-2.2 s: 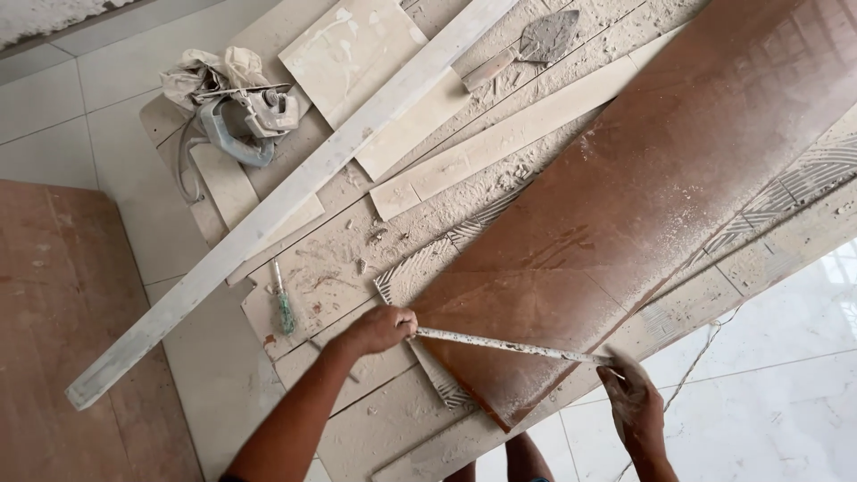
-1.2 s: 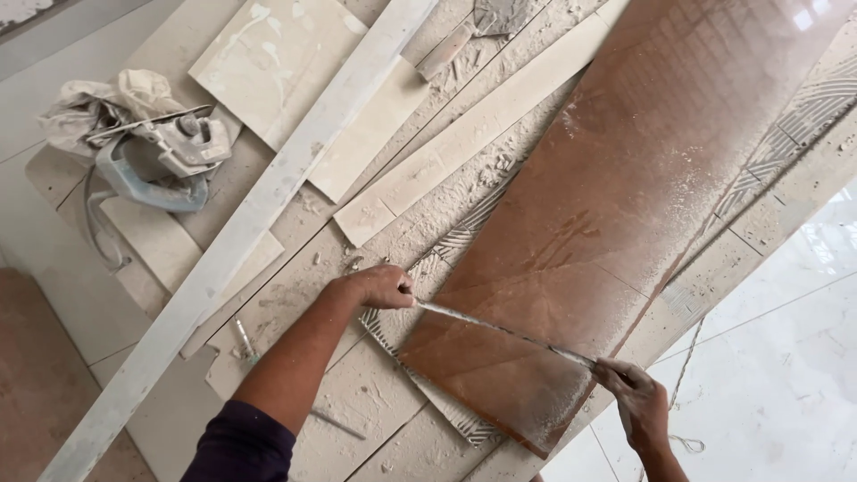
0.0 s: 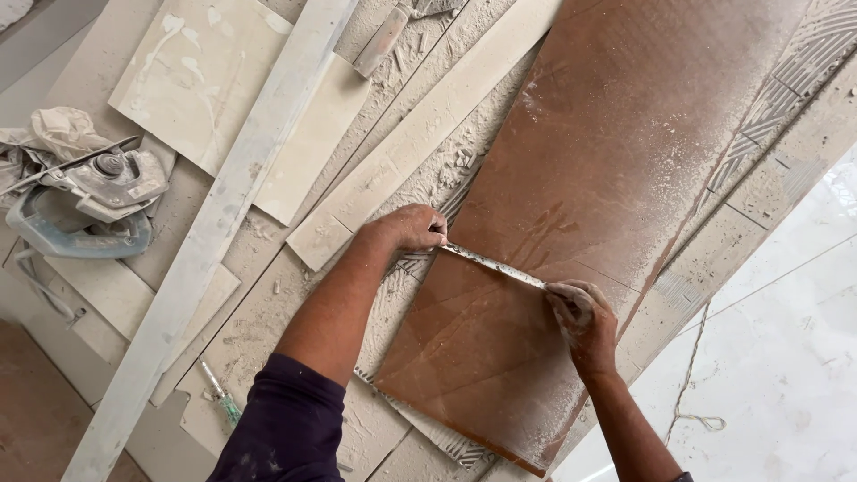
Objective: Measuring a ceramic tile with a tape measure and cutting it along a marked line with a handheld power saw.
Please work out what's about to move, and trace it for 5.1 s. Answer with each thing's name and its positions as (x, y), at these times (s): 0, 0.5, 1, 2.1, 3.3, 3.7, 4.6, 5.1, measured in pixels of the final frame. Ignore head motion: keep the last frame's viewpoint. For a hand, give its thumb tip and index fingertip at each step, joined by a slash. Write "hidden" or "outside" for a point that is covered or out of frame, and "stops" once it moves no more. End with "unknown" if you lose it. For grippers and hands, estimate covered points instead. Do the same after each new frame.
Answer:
tape measure with blue case and worn white blade: (490, 264) (494, 261) (497, 259) (496, 255) (495, 253) (489, 256) (512, 246) (516, 250)
left hand: (442, 246)/(440, 240) (438, 239)/(433, 239) (443, 235)/(442, 234) (440, 230)/(438, 232) (440, 229)/(436, 231) (422, 233)/(424, 235) (445, 215)/(444, 217) (447, 219)/(445, 223)
right hand: (550, 298)/(551, 284) (558, 295)/(562, 288) (561, 295)/(565, 289) (556, 291)/(563, 287) (562, 289)/(566, 286) (566, 289)/(571, 285) (586, 291)/(593, 287) (594, 291)/(599, 290)

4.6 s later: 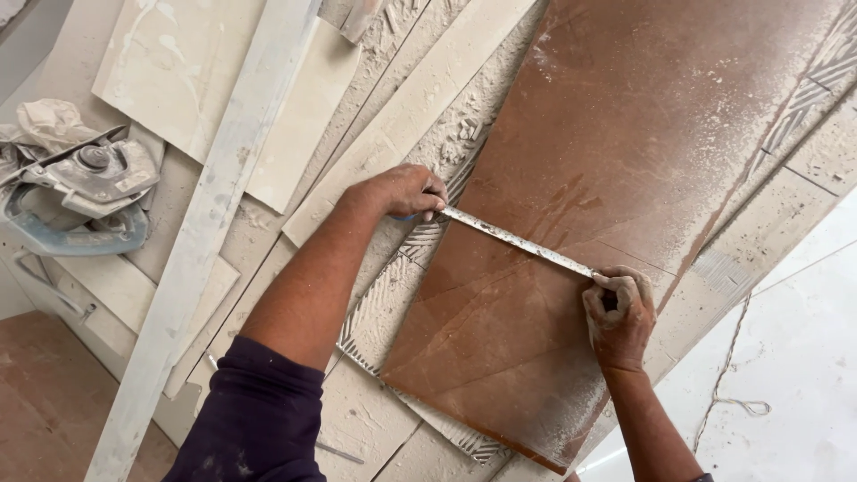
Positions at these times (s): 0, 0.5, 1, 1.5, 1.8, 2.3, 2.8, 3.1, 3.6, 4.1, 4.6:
left hand: (442, 208)/(441, 210) (444, 212)/(442, 216) (443, 208)/(440, 214) (443, 209)/(442, 215) (444, 208)/(443, 213) (446, 205)/(445, 209) (437, 205)/(436, 208) (441, 202)/(446, 203) (445, 200)/(446, 201) (444, 196)/(444, 197) (442, 191)/(446, 191)
right hand: (594, 286)/(601, 282) (603, 286)/(608, 285) (602, 286)/(608, 284) (604, 288)/(609, 288) (605, 288)/(611, 287) (607, 287)/(611, 284) (608, 287)/(615, 285) (614, 290)/(617, 289) (607, 286)/(612, 284) stops

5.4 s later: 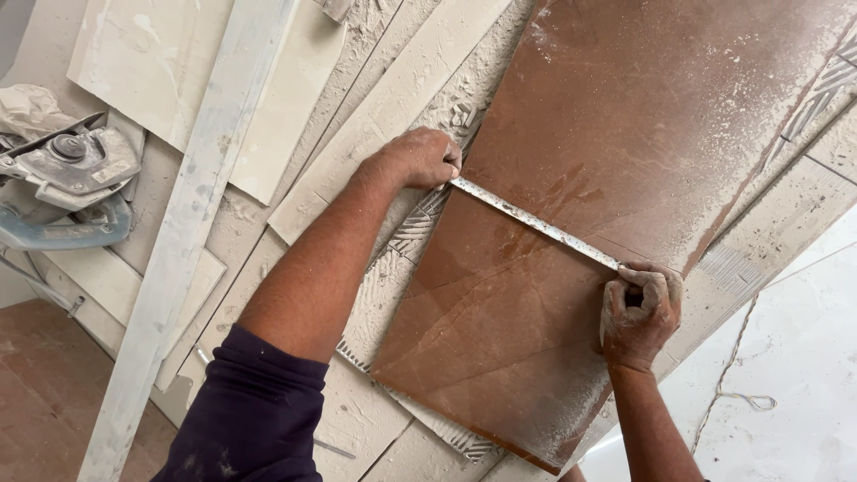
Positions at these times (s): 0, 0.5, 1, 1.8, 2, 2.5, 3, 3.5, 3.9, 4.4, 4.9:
tape measure with blue case and worn white blade: (532, 221) (533, 219) (532, 221) (527, 224) (527, 222) (534, 213) (532, 203) (525, 227) (543, 183) (503, 271) (510, 247)
left hand: (448, 176)/(452, 175) (450, 174)/(452, 175) (450, 175)/(451, 177) (450, 179)/(451, 178) (447, 181)/(447, 181) (449, 173)/(452, 173) (441, 171)/(443, 172) (435, 191)/(430, 200) (451, 150)/(447, 151) (414, 231)/(414, 232) (418, 216)/(416, 217)
right hand: (620, 278)/(623, 276) (622, 275)/(626, 273) (621, 274)/(624, 272) (618, 282)/(626, 275) (622, 276)/(629, 270) (630, 262)/(634, 254) (630, 253)/(634, 255) (625, 267)/(627, 270) (640, 231)/(646, 228) (598, 316)/(604, 301) (605, 294)/(606, 277)

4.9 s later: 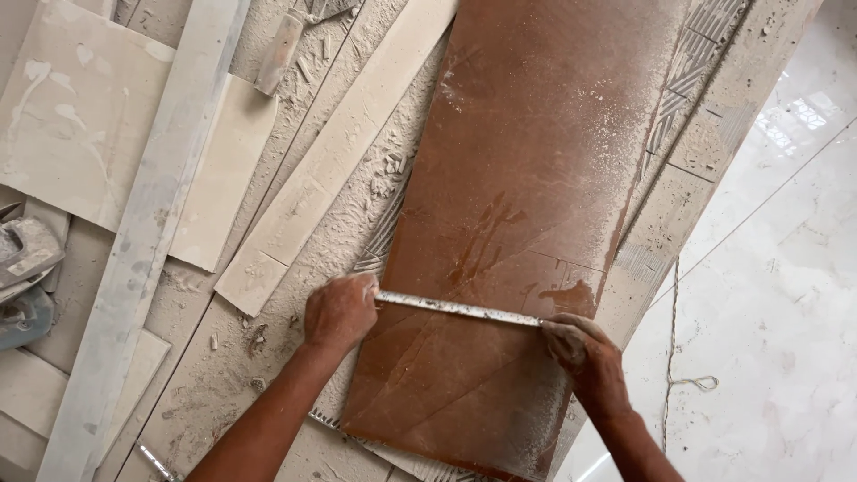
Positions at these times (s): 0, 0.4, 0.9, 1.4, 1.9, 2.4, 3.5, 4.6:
tape measure with blue case and worn white blade: (457, 308) (462, 258) (461, 269) (466, 262) (441, 376) (432, 386) (434, 399) (430, 427)
left hand: (368, 288)/(366, 289) (376, 244)/(377, 242) (373, 253)/(371, 258) (376, 248)/(375, 248) (355, 350)/(355, 354) (342, 365)/(341, 376) (344, 394)/(344, 389) (344, 411)/(342, 402)
right hand: (546, 342)/(545, 326) (552, 280)/(550, 274) (549, 288)/(549, 286) (556, 285)/(557, 282) (527, 400)/(532, 390) (521, 404)/(520, 398) (523, 426)/(525, 420) (511, 458)/(519, 454)

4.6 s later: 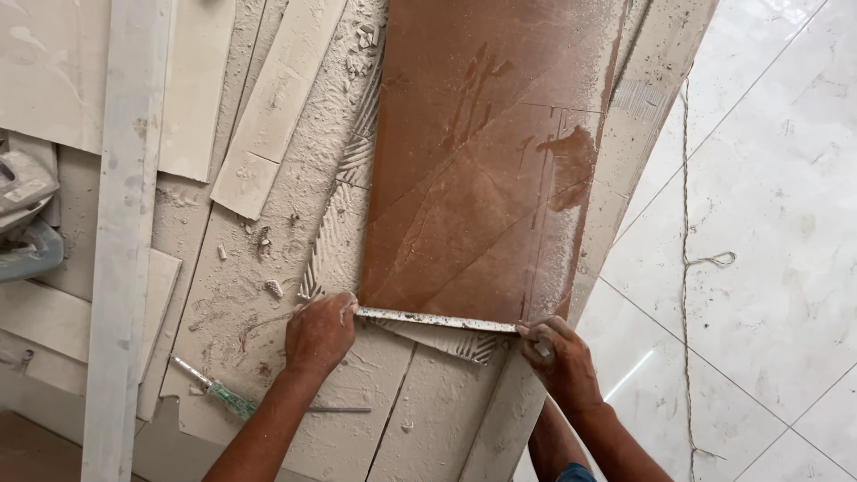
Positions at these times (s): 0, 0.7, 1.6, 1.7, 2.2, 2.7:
tape measure with blue case and worn white blade: (435, 320) (436, 313) (449, 290) (451, 287) (456, 199) (448, 114)
left hand: (348, 309)/(347, 305) (349, 298)/(349, 305) (365, 274)/(361, 272) (369, 272)/(365, 269) (372, 177)/(369, 183) (366, 100)/(364, 106)
right hand: (517, 344)/(525, 339) (523, 325)/(528, 327) (533, 312)/(544, 309) (534, 307)/(547, 306) (545, 224)/(550, 224) (539, 130)/(545, 133)

